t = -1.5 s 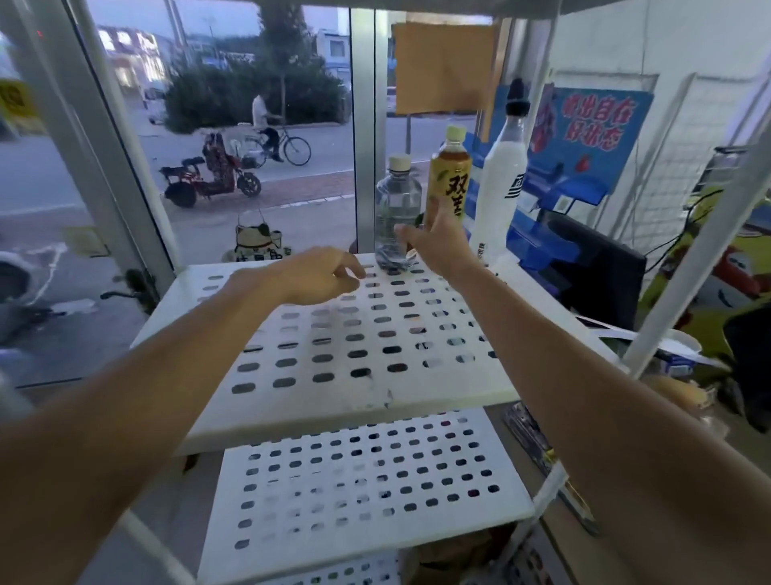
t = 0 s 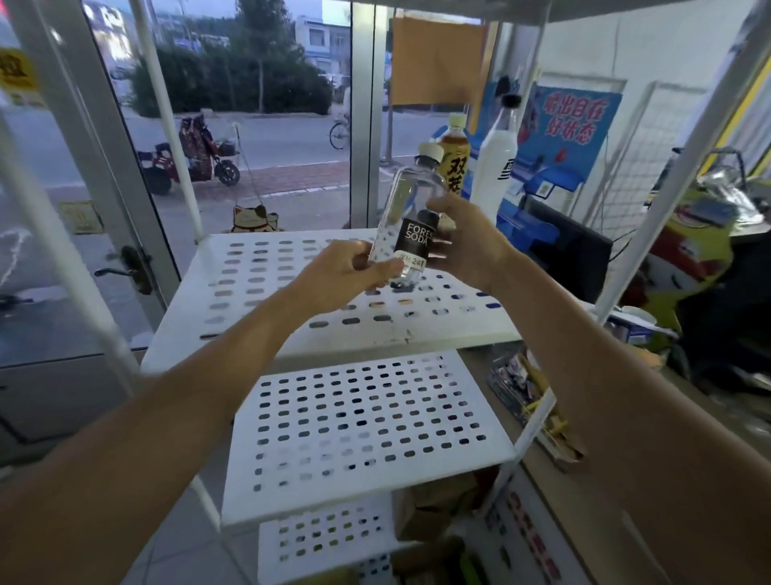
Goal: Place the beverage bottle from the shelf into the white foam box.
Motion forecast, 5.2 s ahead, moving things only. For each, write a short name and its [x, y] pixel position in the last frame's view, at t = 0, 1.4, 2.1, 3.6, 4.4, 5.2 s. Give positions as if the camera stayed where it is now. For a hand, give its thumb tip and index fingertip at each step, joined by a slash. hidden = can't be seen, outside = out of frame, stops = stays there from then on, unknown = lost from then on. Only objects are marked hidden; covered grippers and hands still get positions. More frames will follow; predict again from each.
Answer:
clear Forest Soda bottle with black label: [411, 222] outside outside [729, 470] [749, 487] [749, 487]
left hand: [406, 267]/[391, 274] outside outside [719, 470]/[726, 456] [712, 471]/[707, 470] [582, 352]/[568, 357]
right hand: [426, 212]/[421, 215] outside outside [747, 479]/[758, 484] [745, 492]/[735, 490] [609, 360]/[611, 359]

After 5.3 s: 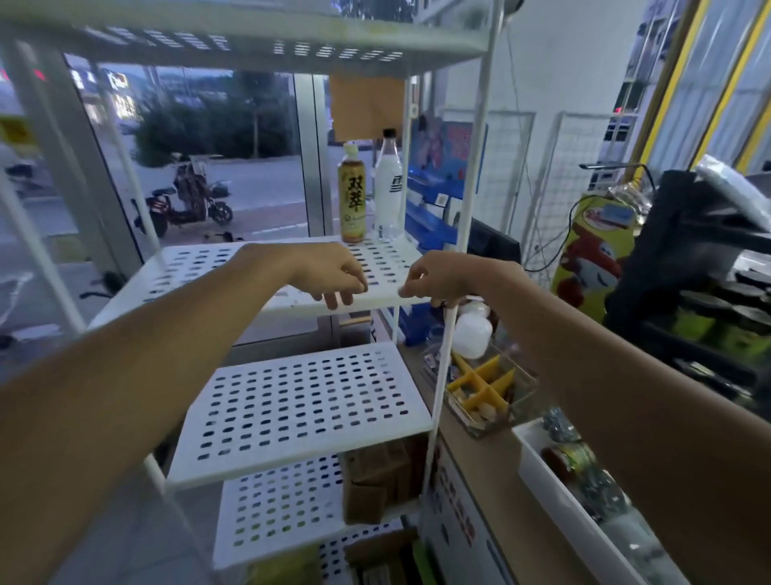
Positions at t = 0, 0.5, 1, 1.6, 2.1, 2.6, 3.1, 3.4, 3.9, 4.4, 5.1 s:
yellow-label tea bottle: [352, 194] [352, 194] [352, 194] [352, 193] [336, 195] [327, 197] [366, 234] [420, 299] [531, 427] [647, 472] [627, 441]
left hand: [363, 284]/[365, 292] [316, 232]/[328, 237] [301, 235]/[309, 239] [306, 221]/[312, 223] [320, 223]/[307, 207] [307, 226]/[301, 219] [335, 266]/[338, 262] [383, 336]/[388, 327] [506, 460]/[506, 450] [627, 509]/[612, 485] [579, 470]/[602, 450]
right hand: [396, 291]/[408, 292] [347, 240]/[357, 247] [354, 208]/[364, 204] [342, 198]/[354, 186] [328, 189]/[342, 190] [328, 194]/[328, 194] [362, 233]/[366, 235] [410, 301]/[417, 296] [531, 426]/[540, 424] [646, 463]/[652, 468] [623, 420]/[628, 448]

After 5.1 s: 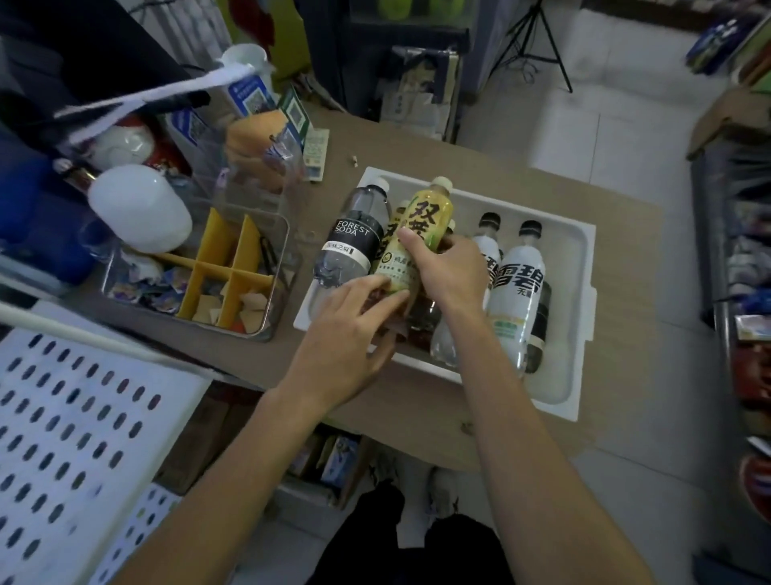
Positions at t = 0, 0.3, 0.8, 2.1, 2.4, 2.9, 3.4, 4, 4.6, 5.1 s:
yellow-label tea bottle: [413, 241] [408, 236] [407, 243] [387, 291] stops
left hand: [390, 335]/[399, 288] [384, 329]/[398, 283] [392, 341]/[390, 274] unknown
right hand: [400, 224]/[417, 248] [396, 221]/[429, 225] [410, 273]/[410, 276] unknown

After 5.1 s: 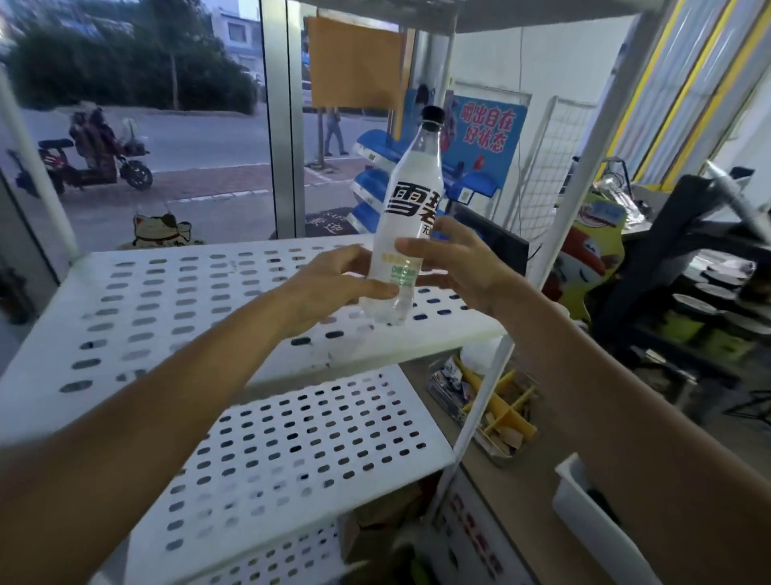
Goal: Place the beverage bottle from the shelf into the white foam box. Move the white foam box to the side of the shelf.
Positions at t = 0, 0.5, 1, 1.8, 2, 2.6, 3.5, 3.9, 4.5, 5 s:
white Sprite bottle with black cap: [406, 220] [535, 263] outside [754, 536] [717, 526] [727, 525] [719, 532] stops
left hand: [400, 292]/[390, 265] [526, 363]/[523, 325] outside/[760, 506] [731, 571]/outside [707, 565]/[738, 550] [698, 541]/[725, 551] [612, 417]/[609, 434] [600, 400]/[598, 415] [608, 385]/[605, 429] [658, 424]/[643, 472]
right hand: [399, 249]/[406, 233] [539, 316]/[551, 275] outside [767, 530]/[763, 539] [722, 516]/[725, 534] [726, 517]/[737, 536] outside outside outside outside

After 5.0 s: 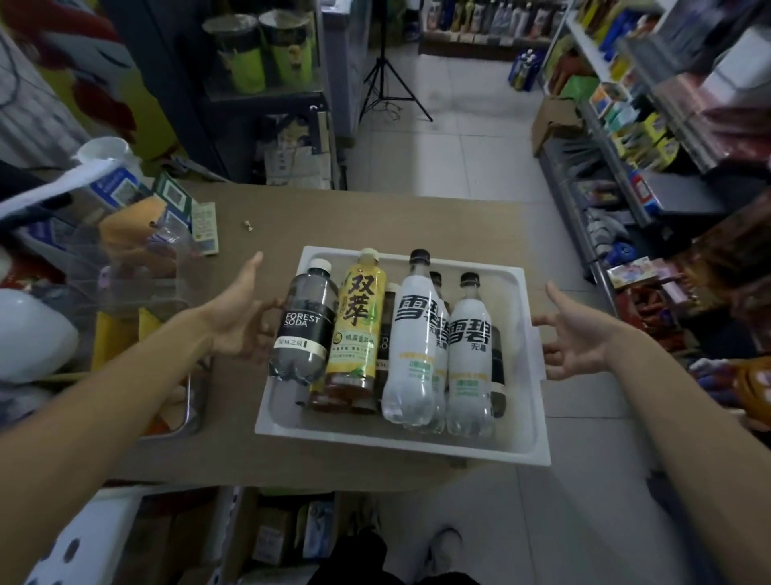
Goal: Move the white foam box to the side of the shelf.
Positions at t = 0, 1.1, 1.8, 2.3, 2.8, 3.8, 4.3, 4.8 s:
white rectangular box: [405, 358] [405, 358] [405, 358] [405, 358] [405, 358] outside outside outside
left hand: [259, 252]/[291, 309] [587, 218]/[581, 278] [582, 105]/[584, 151] [564, 53]/[572, 92] [535, 14]/[537, 48] outside outside outside
right hand: [544, 280]/[516, 324] outside outside/[745, 193] [706, 76]/[699, 101] [657, 33]/[642, 57] outside outside outside

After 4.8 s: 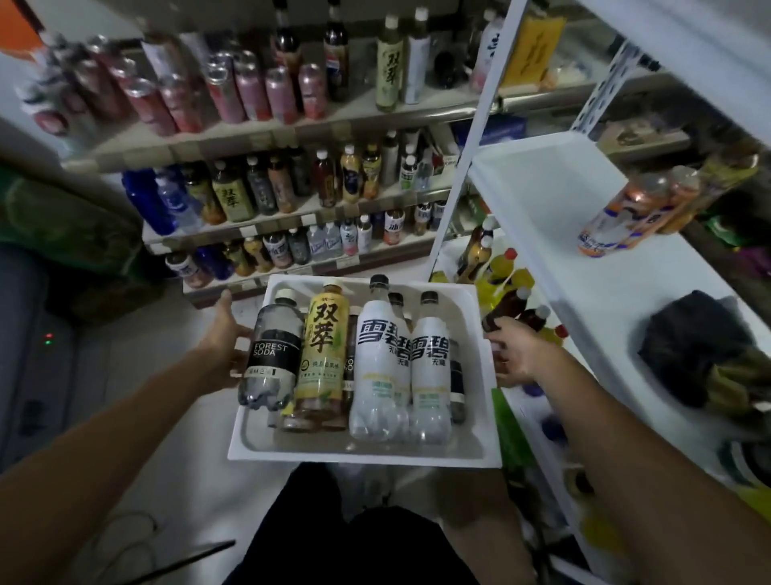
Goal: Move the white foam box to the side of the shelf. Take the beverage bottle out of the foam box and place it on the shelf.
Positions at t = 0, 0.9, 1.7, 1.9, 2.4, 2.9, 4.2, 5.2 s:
white Sprite bottle with black cap: [377, 361] [377, 361] [377, 361] [377, 361] [377, 361] [377, 361] [377, 361] [574, 195]
white rectangular box: [366, 372] [495, 166] [527, 183] [534, 180] [548, 175] [558, 171] [553, 167] [553, 167]
orange soda can: [629, 217] [629, 217] [685, 235] [684, 263] hidden hidden hidden [668, 240]
left hand: [229, 290]/[262, 333] [453, 67]/[457, 94] [487, 83]/[484, 115] [501, 83]/[499, 111] [525, 84]/[522, 109] [537, 81]/[532, 106] [541, 53]/[537, 75] [555, 91]/[555, 109]
right hand: [488, 320]/[466, 344] [599, 216]/[596, 207] [633, 234]/[634, 226] [636, 238]/[635, 231] [652, 238]/[655, 231] [660, 232]/[660, 224] [631, 168]/[624, 180] [579, 137]/[579, 170]

